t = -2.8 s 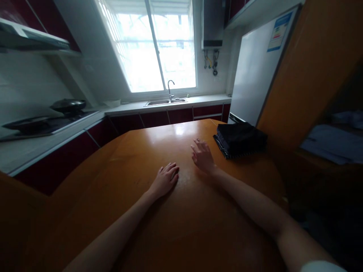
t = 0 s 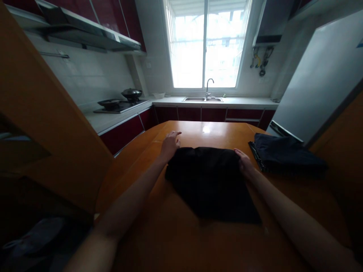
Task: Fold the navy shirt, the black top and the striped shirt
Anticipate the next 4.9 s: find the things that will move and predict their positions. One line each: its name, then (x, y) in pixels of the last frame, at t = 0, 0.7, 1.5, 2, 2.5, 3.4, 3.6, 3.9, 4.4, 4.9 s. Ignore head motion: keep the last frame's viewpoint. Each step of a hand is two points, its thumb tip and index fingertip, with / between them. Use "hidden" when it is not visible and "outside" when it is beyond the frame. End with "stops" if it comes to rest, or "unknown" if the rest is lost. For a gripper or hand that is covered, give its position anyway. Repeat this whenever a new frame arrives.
black shirt: (209, 181) (211, 187) (201, 171) (166, 111) (152, 144) (145, 149) stops
navy shirt: (284, 152) (284, 152) (284, 152) (284, 152) (284, 152) (238, 159) (217, 162) (211, 162) (190, 157) (196, 168)
left hand: (182, 140)/(185, 135) (201, 151)/(203, 149) (171, 101)/(175, 99) (145, 106)/(146, 105) (128, 160)/(125, 162) (193, 161)/(196, 158) (205, 184)/(209, 170) (198, 167)/(199, 169) (166, 148)/(157, 139) (166, 148)/(166, 144)
right hand: (236, 150)/(234, 149) (216, 167)/(212, 155) (230, 157)/(229, 148) (224, 159)/(220, 156) (222, 160)/(218, 159) (217, 162)/(212, 161) (223, 160)/(217, 157) (222, 161)/(220, 161) (210, 173)/(209, 164) (231, 152)/(232, 154)

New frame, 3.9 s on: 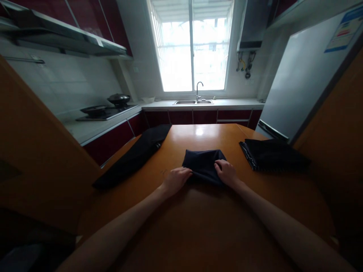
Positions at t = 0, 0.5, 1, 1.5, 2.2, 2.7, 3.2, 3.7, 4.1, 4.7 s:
navy shirt: (204, 166) (183, 162) (189, 174) (193, 170) (193, 173) (191, 172) (168, 143) (148, 117) (142, 150) (136, 154)
left hand: (192, 172)/(193, 174) (158, 155)/(148, 146) (157, 155)/(157, 151) (180, 169)/(179, 163) (164, 169)/(167, 156) (161, 170)/(162, 166) unknown
right hand: (216, 164)/(213, 163) (204, 177)/(202, 168) (224, 154)/(224, 156) (211, 167)/(210, 166) (189, 210)/(182, 212) (196, 195)/(190, 198) (202, 194)/(193, 190) (197, 197)/(193, 200) (194, 198)/(190, 200) (247, 153)/(250, 147)

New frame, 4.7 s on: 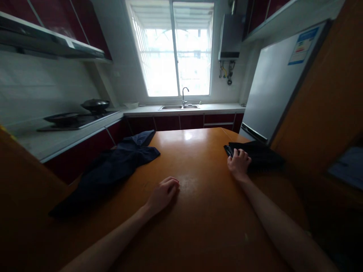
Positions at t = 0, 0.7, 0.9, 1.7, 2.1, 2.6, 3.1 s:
black top: (256, 154) (199, 176) (189, 179) (170, 175) (165, 179) (157, 173) (172, 182)
left hand: (176, 186)/(179, 189) (169, 177)/(169, 167) (169, 177)/(173, 174) (154, 167)/(156, 167) (150, 168)/(152, 164) (128, 160)/(129, 156) (144, 173)/(149, 160)
right hand: (230, 157)/(233, 151) (187, 191)/(185, 192) (181, 204)/(178, 202) (192, 181)/(190, 166) (188, 190)/(186, 179) (206, 170)/(201, 168) (193, 180)/(190, 171)

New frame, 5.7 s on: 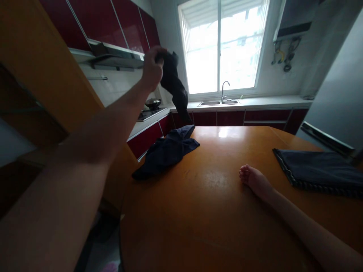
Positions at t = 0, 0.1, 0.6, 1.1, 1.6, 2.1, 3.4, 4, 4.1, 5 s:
black top: (175, 85) (172, 97) (175, 148) (161, 151) (165, 152) stops
gray-blue shirt with white piping: (319, 168) (319, 168) (319, 168) (319, 168) (327, 165) (304, 168) (229, 177) (228, 178) (227, 179) (231, 182)
black and white striped shirt: (320, 188) (320, 188) (320, 188) (320, 188) (320, 188) (342, 170) (271, 175) stops
left hand: (160, 60)/(159, 54) (159, 87)/(164, 81) (164, 161)/(162, 155) (191, 144)/(190, 142) (218, 172)/(221, 171) (225, 181)/(227, 181) (222, 176)/(220, 177) (189, 153)/(191, 155) (185, 151)/(184, 152) (215, 153)/(215, 156)
right hand: (245, 166)/(243, 171) (243, 168)/(242, 172) (238, 170)/(239, 173) (240, 168)/(241, 173) (274, 162)/(274, 159) (270, 164)/(269, 164) (233, 182)/(233, 176) (280, 162)/(281, 171) (285, 163)/(286, 172) (293, 157)/(287, 162)

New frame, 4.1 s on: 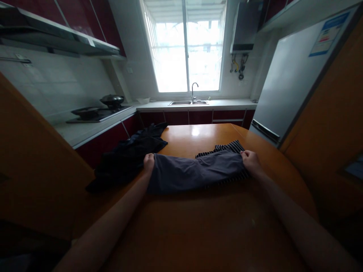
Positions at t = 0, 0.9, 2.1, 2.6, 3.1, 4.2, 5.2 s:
gray-blue shirt with white piping: (197, 171) (201, 173) (206, 174) (212, 179) (175, 128) (130, 152) (130, 152)
black and white striped shirt: (231, 162) (231, 162) (231, 162) (231, 162) (231, 162) (223, 165) (201, 184)
left hand: (156, 152)/(155, 153) (187, 150)/(187, 153) (194, 148)/(191, 150) (207, 183)/(207, 174) (150, 73)/(158, 72) (192, 179)/(196, 175) (181, 191)/(184, 185)
right hand: (241, 151)/(241, 158) (245, 146)/(242, 150) (236, 152)/(238, 145) (208, 177)/(205, 178) (227, 157)/(223, 161) (241, 157)/(243, 157) (220, 168)/(220, 165)

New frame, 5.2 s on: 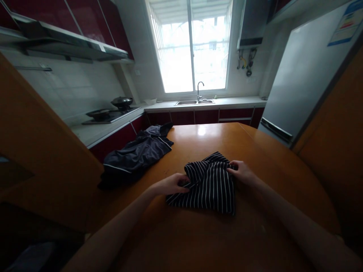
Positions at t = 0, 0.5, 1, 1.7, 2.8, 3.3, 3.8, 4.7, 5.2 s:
black and white striped shirt: (207, 185) (207, 128) (212, 163) (226, 160) (239, 177) (215, 144) (149, 109) (148, 143) (144, 148)
left hand: (187, 192)/(190, 186) (178, 117)/(180, 116) (174, 169)/(174, 170) (214, 164)/(215, 163) (227, 166)/(226, 153) (198, 142)/(198, 137) (117, 113)/(117, 111) (155, 152)/(154, 149) (169, 159)/(167, 153)
right hand: (227, 169)/(227, 166) (233, 119)/(231, 118) (244, 166)/(244, 169) (265, 175)/(263, 175) (227, 159)/(227, 156) (237, 159)/(234, 163) (227, 174)/(225, 177) (217, 181)/(217, 186) (218, 177)/(216, 180)

